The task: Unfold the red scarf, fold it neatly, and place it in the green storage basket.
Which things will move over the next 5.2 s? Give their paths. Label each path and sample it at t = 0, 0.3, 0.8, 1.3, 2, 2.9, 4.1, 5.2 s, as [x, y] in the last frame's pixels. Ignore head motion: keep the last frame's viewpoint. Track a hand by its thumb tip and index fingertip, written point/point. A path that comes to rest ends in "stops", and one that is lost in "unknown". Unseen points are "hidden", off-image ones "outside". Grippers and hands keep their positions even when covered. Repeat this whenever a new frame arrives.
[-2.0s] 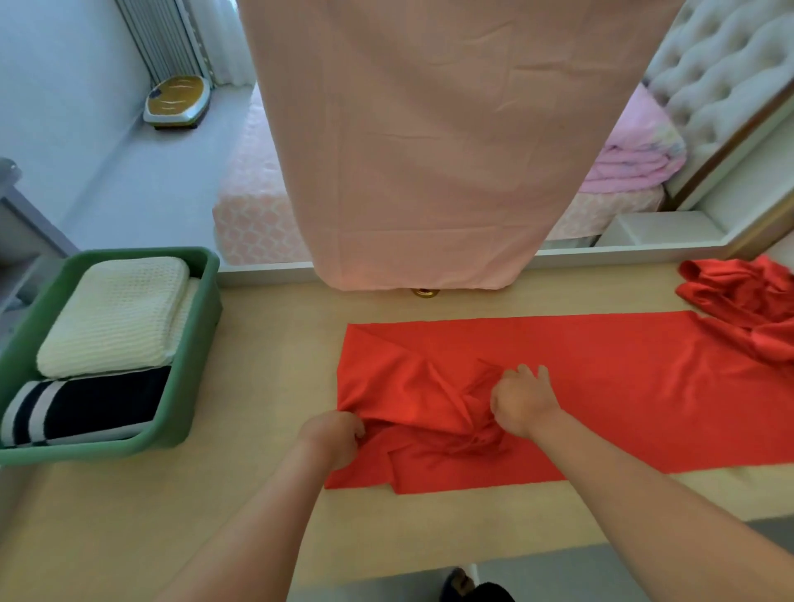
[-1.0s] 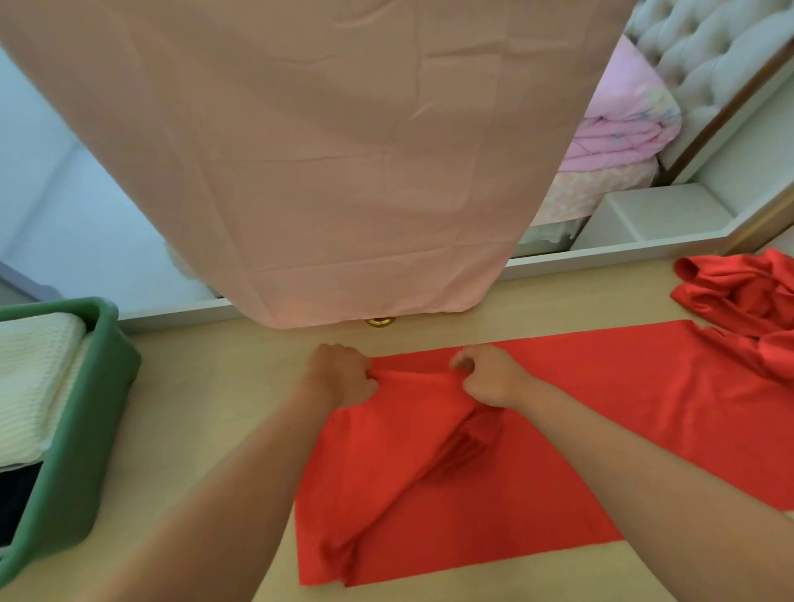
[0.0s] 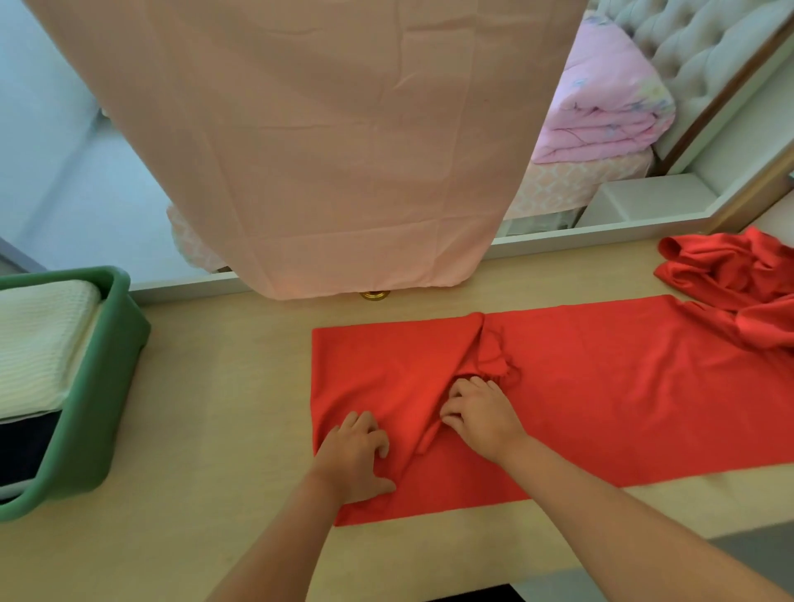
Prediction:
red fringed scarf: [571, 400] [586, 404] [579, 413] [564, 419] [582, 411] [596, 411] [593, 426] [589, 418]
left hand: [394, 488]/[381, 454] [386, 507]/[375, 434] [311, 500]/[335, 491] [351, 506]/[356, 450] [452, 405]/[457, 381] [488, 384]/[484, 369] [514, 458]/[505, 409] [487, 426]/[480, 367]
right hand: [442, 420]/[442, 419] [472, 385]/[476, 378] [477, 477]/[452, 436] [503, 484]/[484, 479] [513, 385]/[522, 372] [553, 381]/[546, 383] [617, 449]/[626, 450] [570, 380]/[584, 376]

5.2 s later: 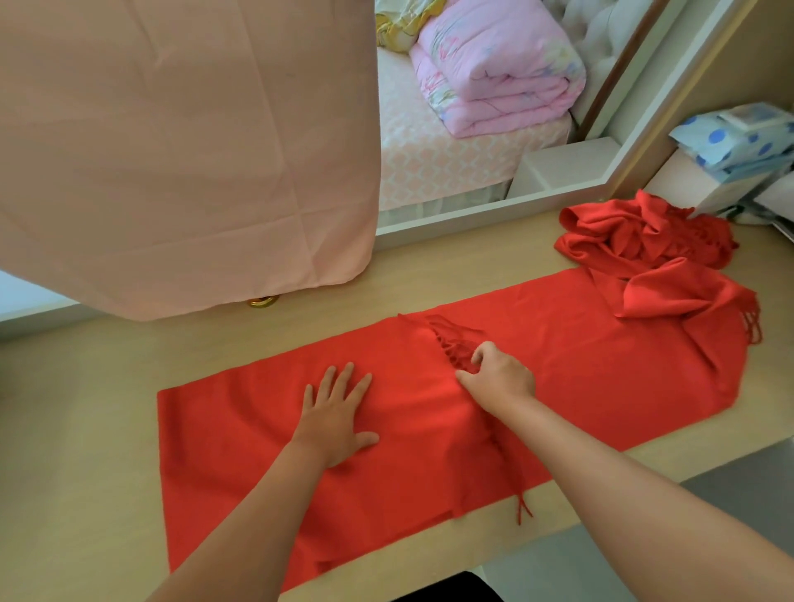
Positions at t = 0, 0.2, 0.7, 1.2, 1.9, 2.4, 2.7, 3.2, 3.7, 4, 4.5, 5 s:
red fringed scarf: [478, 410] [476, 401] [437, 418] [392, 440] [386, 452] [349, 465] [343, 453] [358, 443] [467, 399] [493, 387] [482, 398] [345, 449]
left hand: [377, 431]/[368, 369] [346, 413]/[340, 386] [231, 507]/[211, 463] outside/[163, 600] [180, 559]/[172, 509] [200, 517]/[179, 474] [249, 487]/[219, 452] [415, 396]/[405, 369] [647, 358]/[647, 329] [645, 355]/[651, 341] [620, 312]/[626, 305] [437, 408]/[445, 404]
right hand: [460, 372]/[474, 365] [444, 385]/[438, 355] [320, 477]/[317, 416] [241, 552]/[235, 509] [270, 540]/[274, 461] [274, 504]/[264, 461] [319, 489]/[317, 439] [502, 395]/[494, 366] [712, 358]/[710, 322] [698, 348]/[691, 345] [634, 304]/[640, 299] [499, 381]/[481, 372]

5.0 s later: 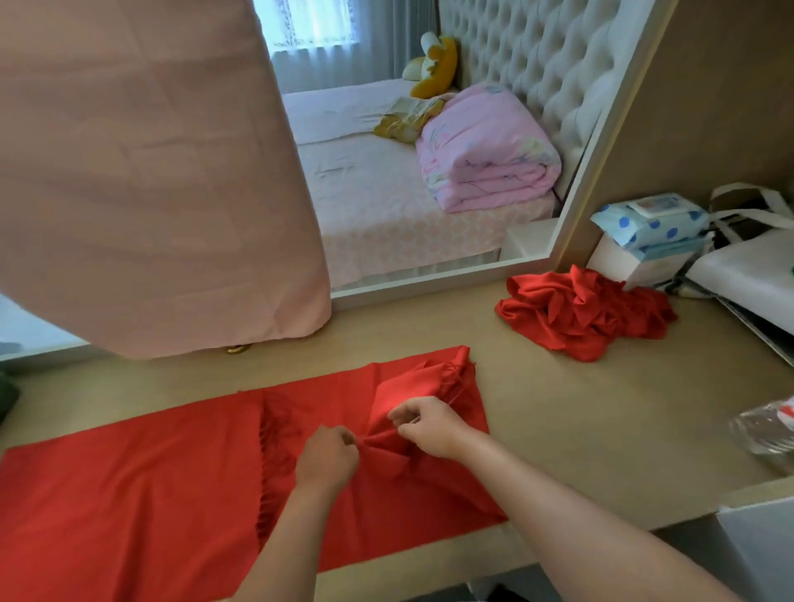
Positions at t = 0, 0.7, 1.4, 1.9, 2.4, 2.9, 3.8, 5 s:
red fringed scarf: [254, 478] [282, 472] [261, 480] [253, 483] [243, 482] [218, 492] [237, 503] [253, 488]
left hand: [348, 450]/[358, 448] [380, 400]/[387, 388] [329, 399]/[329, 387] [294, 418]/[295, 393] [363, 485]/[370, 452] [282, 499]/[289, 492] [312, 548]/[307, 546] [258, 447]/[263, 417]
right hand: [403, 429]/[389, 420] [444, 384]/[435, 353] [411, 367]/[413, 362] [408, 364]/[410, 357] [408, 456]/[409, 438] [419, 497]/[407, 485] [460, 499]/[458, 493] [292, 463]/[297, 443]

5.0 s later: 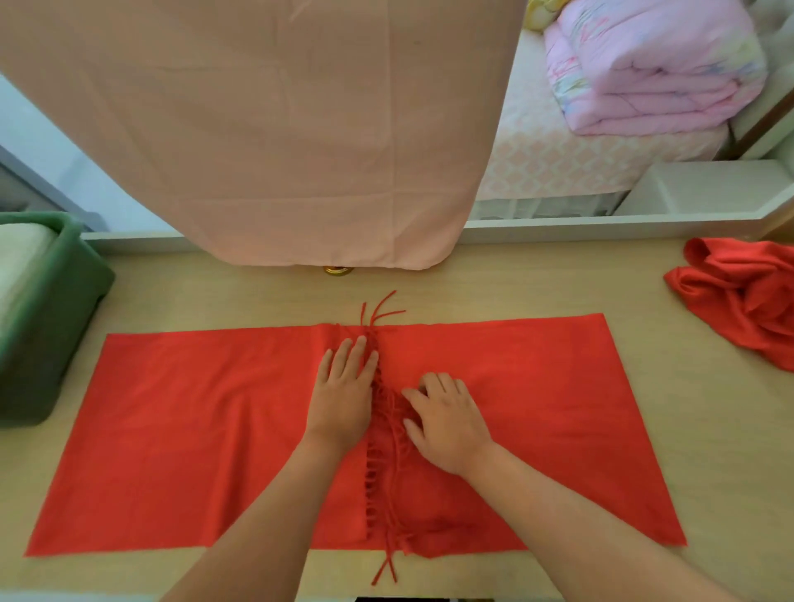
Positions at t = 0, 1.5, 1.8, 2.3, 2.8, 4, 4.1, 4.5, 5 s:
red fringed scarf: [360, 434] [382, 439] [425, 428] [411, 428] [282, 450] [353, 436] [365, 441] [396, 447] [403, 456]
left hand: [365, 390]/[370, 357] [619, 426]/[631, 412] [608, 374]/[660, 363] [566, 334]/[573, 338] [374, 343]/[388, 338] [445, 481]/[443, 401] [459, 486]/[456, 403] [408, 444]/[404, 397] [203, 439]/[194, 408]
right hand: [407, 419]/[408, 395] [651, 478]/[662, 465] [660, 476]/[671, 487] [637, 449]/[618, 419] [432, 453]/[409, 433] [505, 459]/[542, 421] [496, 457]/[527, 409] [475, 471]/[479, 423] [271, 469]/[269, 441]

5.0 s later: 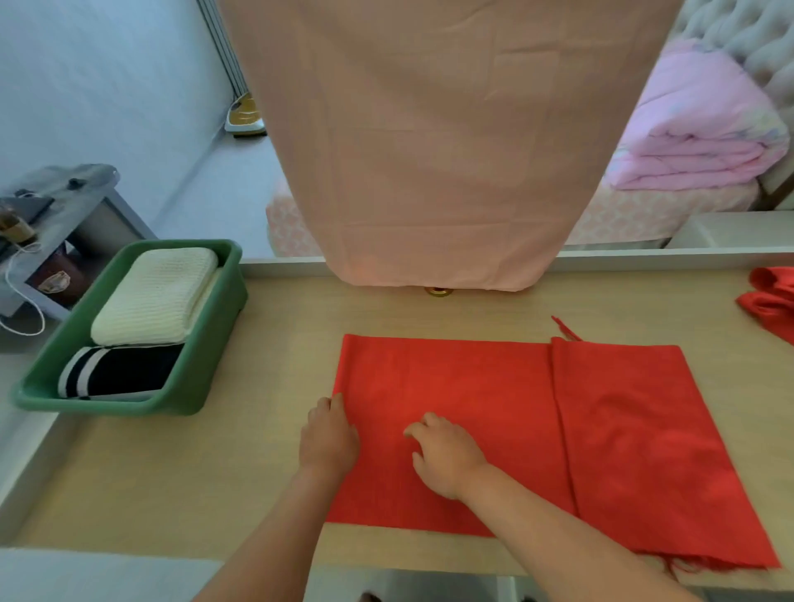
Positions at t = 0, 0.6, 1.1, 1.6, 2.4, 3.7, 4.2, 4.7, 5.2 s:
red fringed scarf: [533, 441] [493, 435] [514, 434] [607, 443] [639, 440] [582, 466] [572, 470] [578, 452] [574, 417]
left hand: [351, 423]/[338, 398] [341, 366]/[335, 369] [391, 337]/[392, 341] [601, 336]/[598, 339] [645, 419]/[653, 398] [583, 552]/[579, 517] [515, 583]/[543, 498] [535, 479]/[528, 479] [521, 367]/[512, 367]
right hand: [415, 449]/[406, 428] [321, 466]/[346, 461] [385, 446]/[393, 456] [657, 471]/[650, 473] [746, 485]/[744, 490] [661, 487]/[638, 444] [628, 599]/[612, 524] [680, 498]/[669, 498] [649, 382]/[634, 381]

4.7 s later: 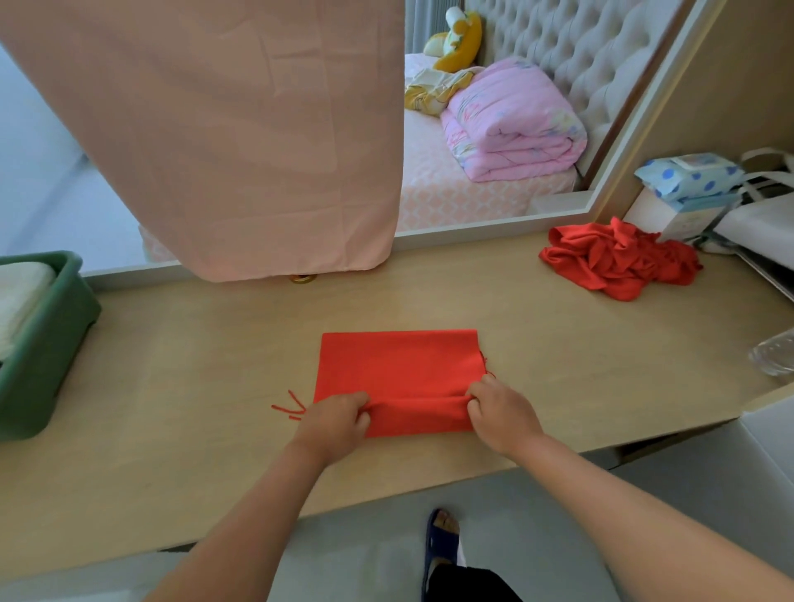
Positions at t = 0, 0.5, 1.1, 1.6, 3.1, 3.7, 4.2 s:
red fringed scarf: [399, 382] [411, 361] [397, 352] [394, 353] [404, 377] [411, 368] [409, 363]
left hand: [366, 411]/[362, 413] [365, 328]/[360, 330] [404, 335]/[408, 324] [394, 362]/[394, 339] [386, 451]/[395, 433] [393, 376]/[382, 371] [416, 402]/[406, 364]
right hand: [473, 399]/[470, 403] [464, 322]/[457, 324] [437, 323]/[442, 319] [417, 348]/[402, 332] [441, 440]/[429, 420] [442, 363]/[449, 378] [437, 360]/[445, 362]

